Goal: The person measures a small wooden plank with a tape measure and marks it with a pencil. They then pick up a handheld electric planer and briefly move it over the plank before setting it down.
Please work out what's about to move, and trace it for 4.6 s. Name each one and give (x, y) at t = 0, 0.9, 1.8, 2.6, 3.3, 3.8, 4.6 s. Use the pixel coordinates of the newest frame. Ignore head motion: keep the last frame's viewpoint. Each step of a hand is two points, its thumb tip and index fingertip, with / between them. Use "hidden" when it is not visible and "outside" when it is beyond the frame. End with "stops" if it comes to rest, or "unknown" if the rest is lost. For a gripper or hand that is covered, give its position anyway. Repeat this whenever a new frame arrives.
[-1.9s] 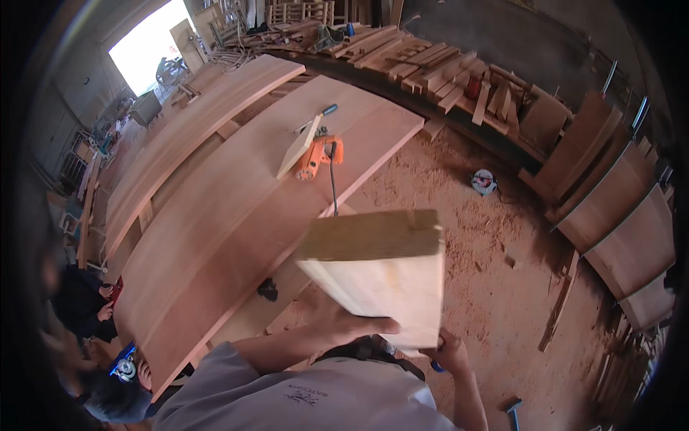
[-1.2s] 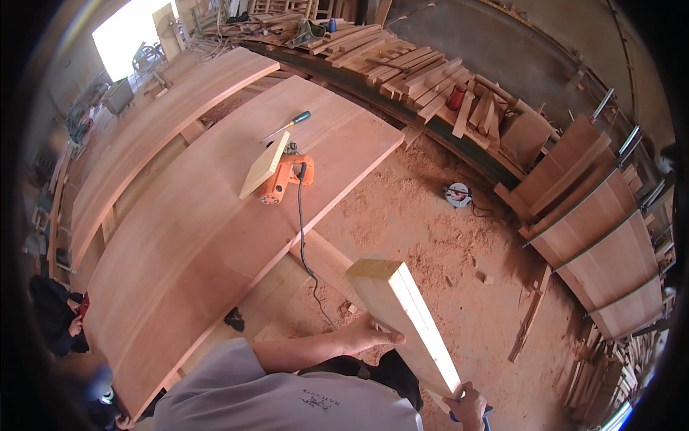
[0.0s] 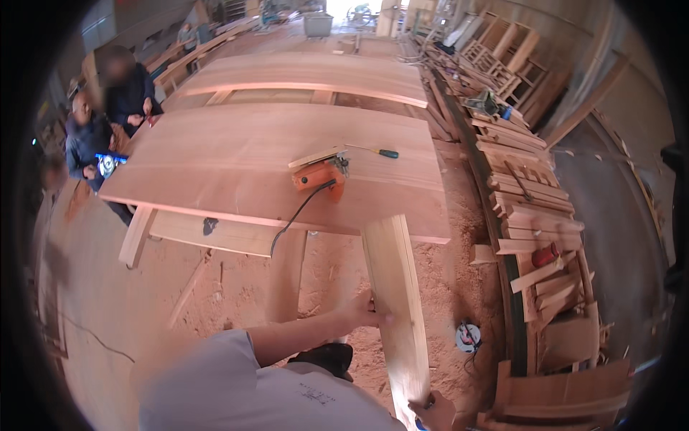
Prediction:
long pale wooden plank: (399, 310) (440, 128) (391, 125) (358, 136) stops
orange power saw with wooden base: (320, 172) (320, 172) (320, 172) (305, 144) (347, 190) (359, 204) (348, 234)
blue and yellow tape measure: (422, 425) (487, 197) (426, 149) (437, 213) (417, 196) (401, 209) (396, 218)
left hand: (390, 319)/(389, 296) (348, 229)/(339, 228) (339, 206)/(321, 211) (303, 138)/(300, 141) (310, 186)/(327, 189) (350, 207)/(362, 204) (354, 239)/(348, 229)
right hand: (413, 407)/(429, 399) (472, 191)/(475, 187) (412, 150)/(414, 151) (421, 205)/(421, 207) (392, 184)/(385, 200) (378, 184)/(369, 197) (366, 206)/(367, 218)

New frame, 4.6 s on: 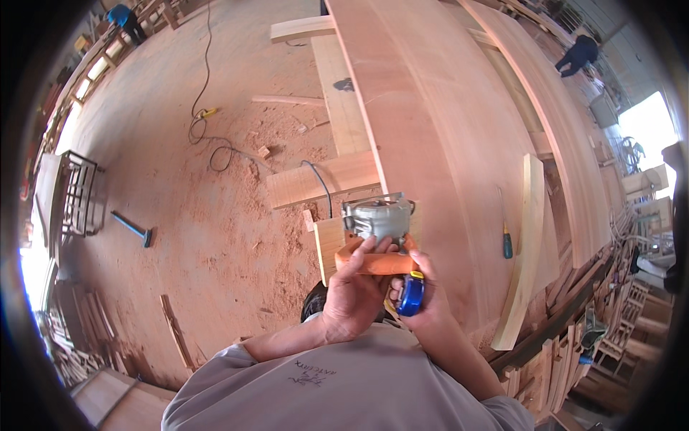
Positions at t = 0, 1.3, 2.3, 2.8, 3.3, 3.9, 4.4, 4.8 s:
orange power saw with wooden base: (374, 239) (425, 218) (407, 215) (409, 214) (414, 209) (415, 212) (419, 213) (421, 214)
blue and yellow tape measure: (411, 294) (461, 248) (433, 226) (437, 227) (439, 238) (431, 265) (433, 259) (428, 258)
left hand: (358, 249)/(378, 237) (307, 199)/(300, 196) (367, 295)/(375, 291) (392, 290)/(387, 290) (423, 265)/(421, 245) (400, 223)/(411, 211) (418, 200)/(418, 202) (426, 199)/(426, 200)
right hand: (416, 251)/(403, 257) (485, 218)/(459, 220) (435, 225)/(430, 229) (436, 221)/(436, 225) (442, 223)/(442, 222) (429, 251)/(436, 249) stops

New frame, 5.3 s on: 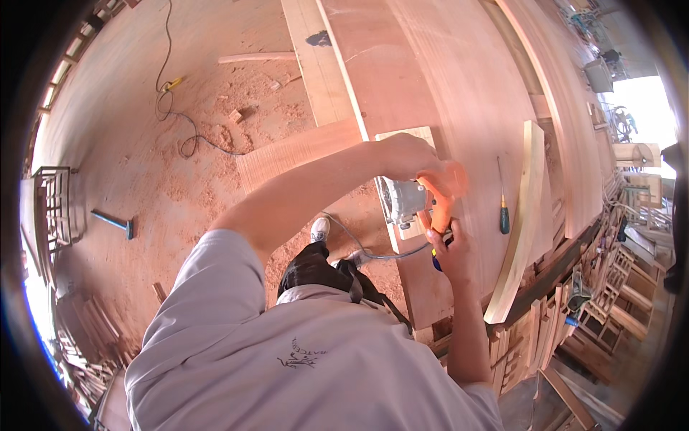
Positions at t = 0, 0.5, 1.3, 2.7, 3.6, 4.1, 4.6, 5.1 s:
blue and yellow tape measure: (437, 260) (469, 259) (480, 250) stops
left hand: (422, 170)/(436, 168) (234, 288)/(235, 287) (214, 312)/(214, 308) (99, 174)/(99, 174) (127, 103)/(127, 106) (133, 98)/(131, 99) (127, 106)/(127, 108) (102, 105)/(102, 105)
right hand: (436, 233)/(447, 227) (482, 237)/(484, 238) (335, 277)/(337, 277) (128, 100)/(130, 103) (160, 72)/(161, 74) (177, 87)/(175, 89) (154, 82)/(155, 85) (159, 203)/(160, 208)

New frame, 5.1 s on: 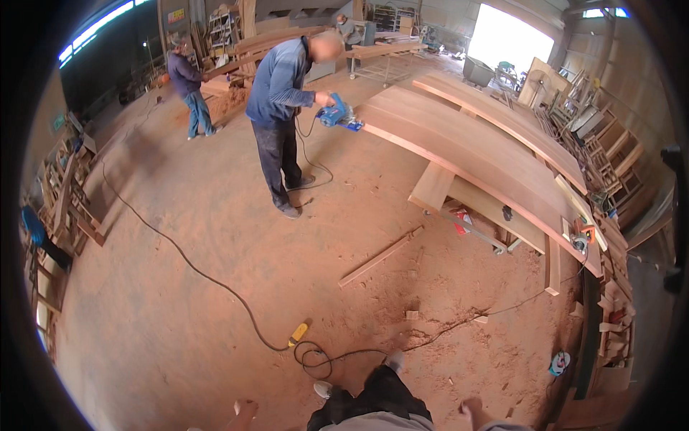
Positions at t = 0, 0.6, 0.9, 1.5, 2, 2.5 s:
left hand: (256, 405)/(255, 405) (413, 396)/(411, 397) (463, 380)/(460, 380) (530, 347)/(527, 346) (581, 316)/(578, 316) (597, 295)/(595, 295)
right hand: (454, 407)/(457, 408) outside outside (550, 366)/(548, 367) (565, 372)/(564, 373) (635, 270)/(635, 264)

